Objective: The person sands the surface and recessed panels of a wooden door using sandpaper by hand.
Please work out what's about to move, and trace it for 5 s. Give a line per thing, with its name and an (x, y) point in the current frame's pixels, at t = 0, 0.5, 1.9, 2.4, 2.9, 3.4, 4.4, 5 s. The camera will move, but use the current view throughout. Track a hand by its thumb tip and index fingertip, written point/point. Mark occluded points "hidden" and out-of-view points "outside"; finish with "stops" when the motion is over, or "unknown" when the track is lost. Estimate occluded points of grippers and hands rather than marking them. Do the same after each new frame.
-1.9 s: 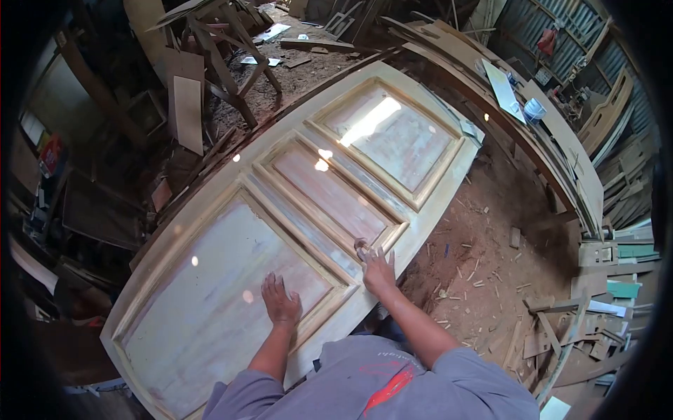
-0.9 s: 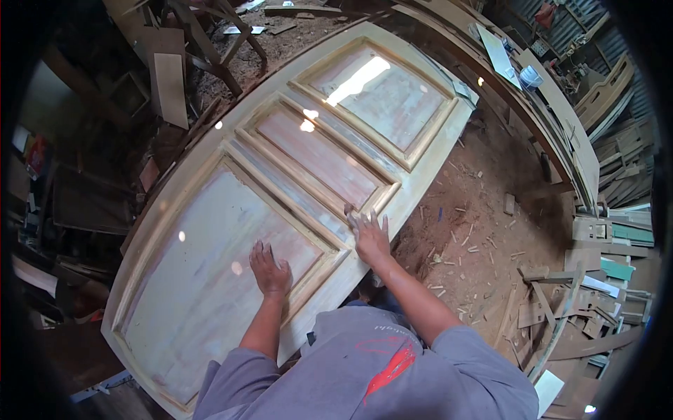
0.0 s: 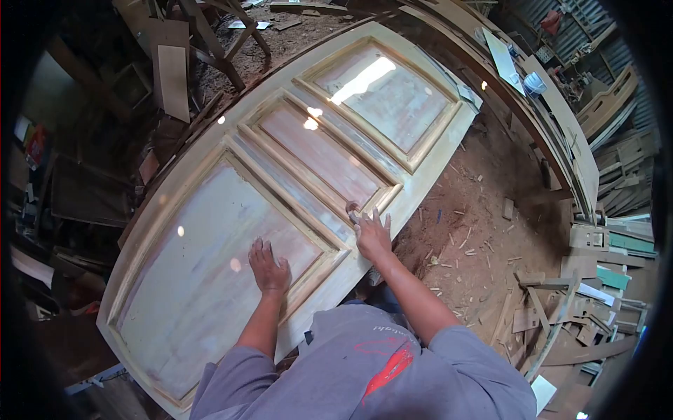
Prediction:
small grey hand sanding/scraping tool: (353, 215) (353, 221) (352, 222) (353, 217) (352, 219) (349, 218) (340, 219) (374, 225)
right hand: (358, 231)/(357, 216) (357, 233)/(356, 219) (355, 235)/(358, 222) (357, 233)/(360, 221) (354, 231)/(356, 218) (352, 232)/(356, 219) (356, 235)/(352, 215) (375, 239)/(373, 222)

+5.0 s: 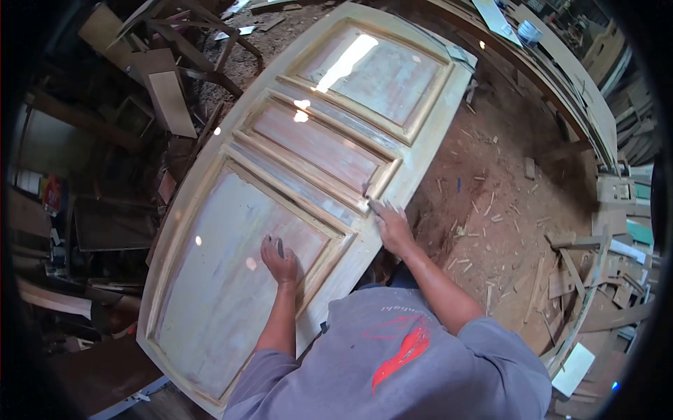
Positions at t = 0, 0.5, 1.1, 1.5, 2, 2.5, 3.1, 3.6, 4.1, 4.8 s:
small grey hand sanding/scraping tool: (373, 205) (409, 208) (355, 205) (344, 205) (351, 198) stops
left hand: (291, 247)/(279, 235) (373, 230)/(368, 202) (319, 237)/(311, 218) (298, 247)/(285, 227) stops
right hand: (377, 219)/(372, 202) (410, 220)/(409, 207) (371, 218)/(364, 201) (351, 221)/(352, 200) (357, 222)/(357, 196) (355, 227)/(361, 200) (350, 224)/(361, 196) (349, 226)/(361, 201) (350, 225)/(360, 198) (350, 223)/(356, 197)

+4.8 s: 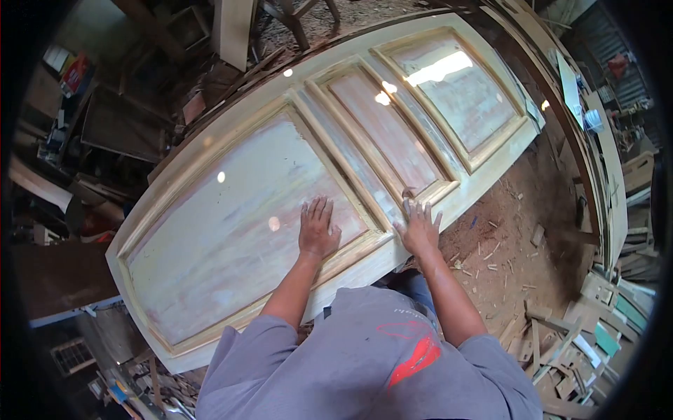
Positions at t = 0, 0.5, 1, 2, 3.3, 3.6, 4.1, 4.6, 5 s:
small grey hand sanding/scraping tool: (407, 203) (406, 204) (386, 182) (366, 142) hidden hidden (317, 96) (325, 107) (334, 101)
right hand: (396, 223)/(411, 200) (395, 229)/(415, 205) (385, 206)/(395, 185) (364, 162)/(366, 140) (311, 121)/(319, 91) (308, 117)/(318, 89) (312, 128)/(319, 100) (325, 117)/(325, 98) (328, 116)/(330, 99)

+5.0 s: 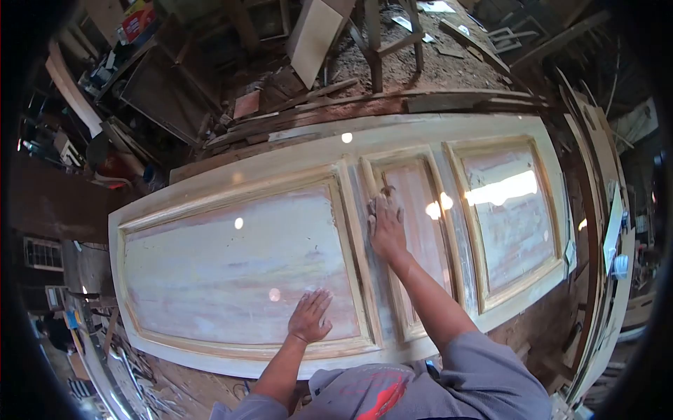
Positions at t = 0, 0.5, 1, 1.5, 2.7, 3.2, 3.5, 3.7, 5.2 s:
small grey hand sanding/scraping tool: (383, 198) (388, 221) (387, 224) (391, 233) (406, 295) (405, 296) (407, 297) (402, 282) (372, 219)
right hand: (370, 214)/(380, 192) (375, 243)/(385, 219) (363, 253)/(389, 222) (366, 268)/(391, 237) (378, 323)/(403, 292) (376, 326)/(400, 295) (376, 326)/(399, 296) (375, 315)/(399, 284) (358, 237)/(374, 203)

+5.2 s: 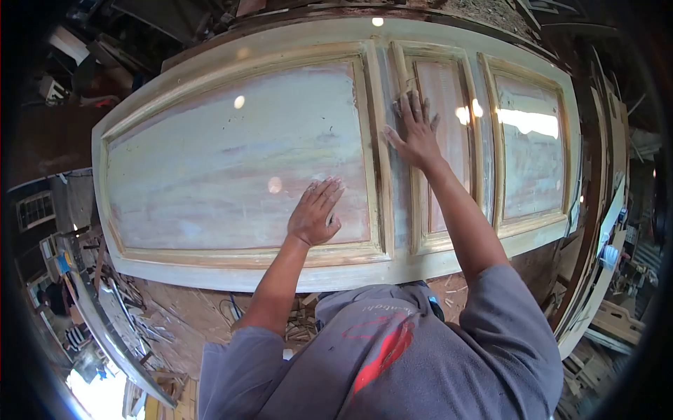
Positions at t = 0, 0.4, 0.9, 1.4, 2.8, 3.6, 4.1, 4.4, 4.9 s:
small grey hand sanding/scraping tool: (401, 105) (400, 95) (400, 83) (394, 57) (457, 239) (416, 343) (449, 325) (452, 330) (465, 322)
left hand: (334, 218)/(343, 189) (334, 216)/(342, 188) (335, 216)/(342, 187) (334, 217)/(342, 188) (353, 224)/(362, 201) (407, 285)/(420, 260) (418, 285)/(425, 260) (443, 280)/(445, 255) (452, 275)/(453, 252)

